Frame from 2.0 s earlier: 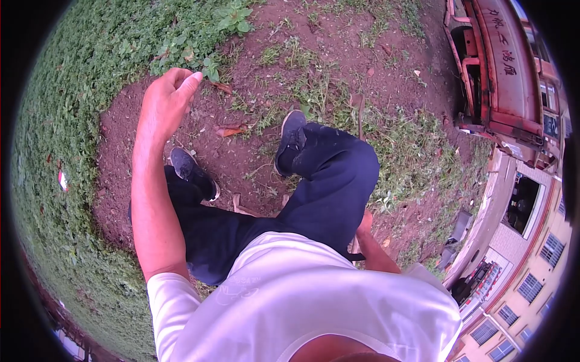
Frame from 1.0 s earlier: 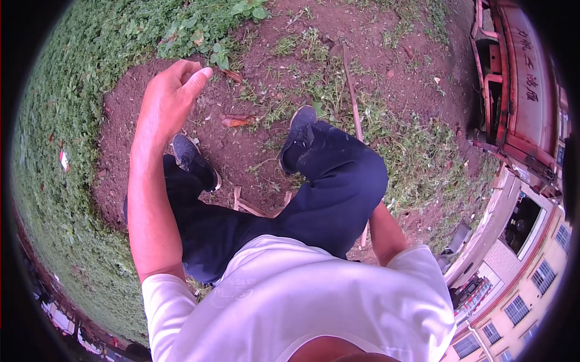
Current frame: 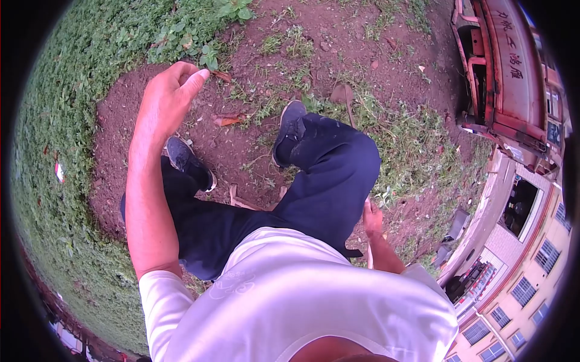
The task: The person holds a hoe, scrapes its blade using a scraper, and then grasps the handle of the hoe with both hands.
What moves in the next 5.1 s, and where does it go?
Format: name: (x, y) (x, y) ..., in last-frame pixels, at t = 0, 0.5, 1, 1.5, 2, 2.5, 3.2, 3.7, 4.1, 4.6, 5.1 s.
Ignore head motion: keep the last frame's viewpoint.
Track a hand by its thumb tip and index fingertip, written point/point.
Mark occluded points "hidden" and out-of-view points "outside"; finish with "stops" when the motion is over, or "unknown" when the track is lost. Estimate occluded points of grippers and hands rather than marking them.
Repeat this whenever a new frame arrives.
long-handled hoe: (353, 123) (354, 123) (363, 129) (340, 105) (350, 101) (329, 114) (324, 100) (293, 80) (310, 108) (298, 84) (301, 90)
left hand: (205, 72)/(195, 75) (206, 75)/(197, 78) (196, 81)/(187, 83) (187, 81)/(178, 83) (197, 80)/(187, 81) (193, 79)/(183, 81) (175, 75)/(168, 77) (152, 89)/(149, 91) (142, 101)/(139, 96) (149, 104)/(144, 102) (144, 107)/(141, 104)
right hand: (365, 199)/(363, 206) (368, 181)/(366, 190) (373, 194)/(373, 202) (355, 132)/(361, 133) (360, 125)/(356, 137) (349, 109)/(349, 125) (337, 106)/(339, 123) (310, 96)/(318, 109) (320, 105)/(328, 119) (310, 100)/(318, 110) (320, 128)/(326, 135)

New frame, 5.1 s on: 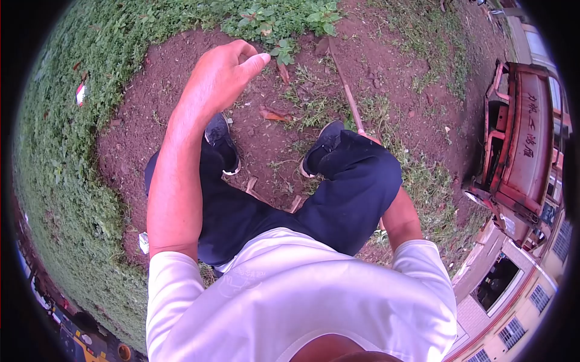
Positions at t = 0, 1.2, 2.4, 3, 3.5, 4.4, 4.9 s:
long-handled hoe: (355, 114) (364, 198) (377, 185) (366, 223) (389, 163) (389, 181) (374, 223)
left hand: (266, 59)/(251, 56) (174, 123)/(173, 128) (199, 118)/(194, 121) (216, 109)/(209, 112) (201, 116)/(196, 118) (217, 118)/(210, 122) (224, 113)/(216, 117)
right hand: (361, 151)/(362, 160) (373, 226)/(376, 231) (375, 207)/(369, 218) (364, 252)/(359, 261) (387, 177)/(377, 191) (384, 197)/(373, 210) (367, 246)/(359, 256)

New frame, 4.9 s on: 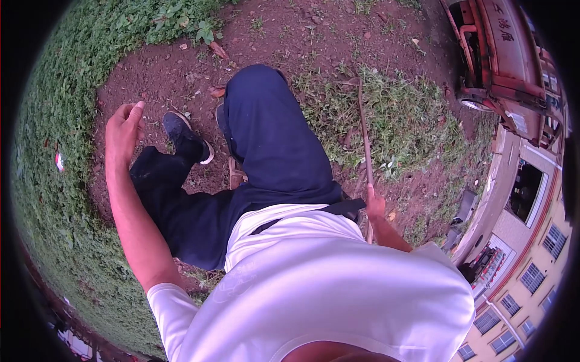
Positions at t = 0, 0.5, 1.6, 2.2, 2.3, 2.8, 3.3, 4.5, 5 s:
long-handled hoe: (368, 156) (336, 102) (348, 140) (337, 143) (343, 147) (332, 133) (374, 155) (332, 108) (309, 69)
left hand: (141, 102)/(141, 110) (132, 115)/(134, 122) (137, 107)/(138, 116) (135, 109)/(135, 119) (138, 106)/(138, 116) (134, 113)/(135, 122) (146, 102)/(145, 113) (118, 129)/(123, 137) (105, 132)/(111, 135)
right hand: (369, 182)/(367, 196) (347, 123)/(349, 137) (354, 166)/(355, 177) (346, 169)/(349, 179) (352, 174)/(353, 184) (351, 160)/(358, 168) (382, 186)/(381, 200) (345, 132)/(347, 153) (330, 107)/(339, 126)

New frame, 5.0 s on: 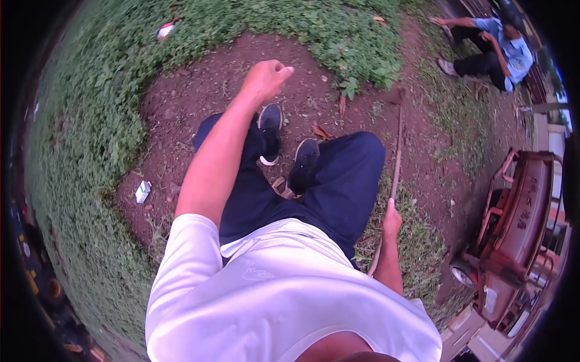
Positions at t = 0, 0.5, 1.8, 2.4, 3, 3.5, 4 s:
long-handled hoe: (397, 170) hidden (343, 99) (355, 103) (344, 87) (363, 57) (409, 69)
metal hand scraper: hidden (176, 216) (176, 185) (199, 121) (205, 116) (221, 21) (316, 1)
left hand: (291, 71)/(283, 77) (249, 103)/(247, 125) (172, 188)/(174, 188) (206, 141)/(207, 144) (217, 117)/(223, 123) (211, 38)/(219, 51) (307, 20)/(311, 32)
right hand: (391, 200)/(384, 217) (388, 193)/(383, 210) (344, 107)/(360, 113) (353, 110)/(367, 116) (354, 103)/(368, 112) (379, 100)/(391, 111) (419, 126)/(413, 144)

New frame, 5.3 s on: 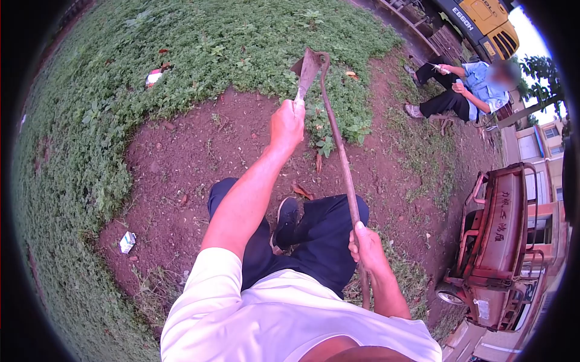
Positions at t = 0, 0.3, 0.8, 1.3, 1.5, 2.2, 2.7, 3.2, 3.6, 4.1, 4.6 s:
long-handled hoe: (345, 167) (361, 156) (353, 160) (338, 166) (333, 168) (341, 162) (328, 169) (374, 159) (399, 167) (394, 169) (398, 172)
metal hand scraper: (304, 86) (306, 95) (300, 93) (296, 93) (297, 95) (294, 96) (291, 94) (288, 85) (315, 94) (316, 103) (313, 116)
left hand: (301, 102)/(296, 113) (302, 114)/(296, 123) (297, 111)/(292, 123) (294, 111)/(288, 120) (296, 112)/(290, 122) (293, 113)/(290, 125) (290, 109)/(285, 121) (288, 106)/(284, 116) (302, 114)/(297, 110) (301, 122)/(301, 107) (295, 134)/(298, 122)
right hand: (360, 222)/(353, 240) (371, 209)/(360, 229) (366, 212)/(358, 231) (357, 223)/(352, 242) (351, 222)/(344, 241) (356, 210)/(346, 231) (345, 224)/(337, 244) (371, 223)/(372, 234) (390, 213)/(392, 223) (386, 216)/(389, 225) (397, 208)/(399, 214)

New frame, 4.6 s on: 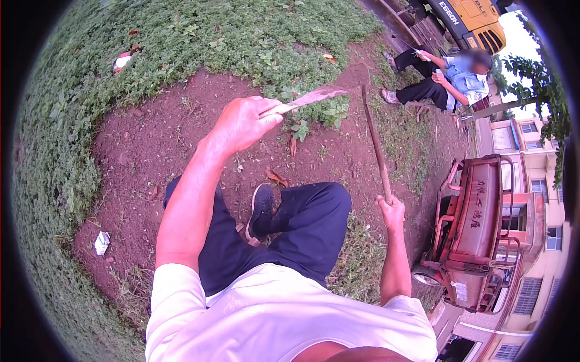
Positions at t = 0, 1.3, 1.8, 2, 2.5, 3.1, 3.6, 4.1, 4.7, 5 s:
long-handled hoe: (381, 161) (372, 154) (373, 156) (366, 155) (370, 159) (357, 163) (354, 166) (366, 158) (360, 155) (365, 137)
metal hand scraper: (299, 102) (298, 107) (294, 107) (294, 110) (286, 107) (276, 105) (284, 101) (293, 106) (251, 72) (261, 74)
left hand: (279, 123)/(281, 108) (284, 122)/(282, 116) (276, 125)/(274, 121) (279, 125)/(276, 122) (270, 123)/(267, 120) (266, 122)/(262, 119) (274, 119)/(270, 110) (279, 125)/(275, 117) (243, 93)/(248, 90) (250, 103)/(244, 82)
right hand: (379, 198)/(381, 204) (375, 182)/(378, 188) (373, 182)/(376, 187) (372, 183)/(375, 188) (373, 183)/(376, 188) (367, 187)/(372, 193) (364, 192)/(368, 197) (368, 184)/(372, 190) (360, 182)/(363, 191) (369, 174)/(369, 175)

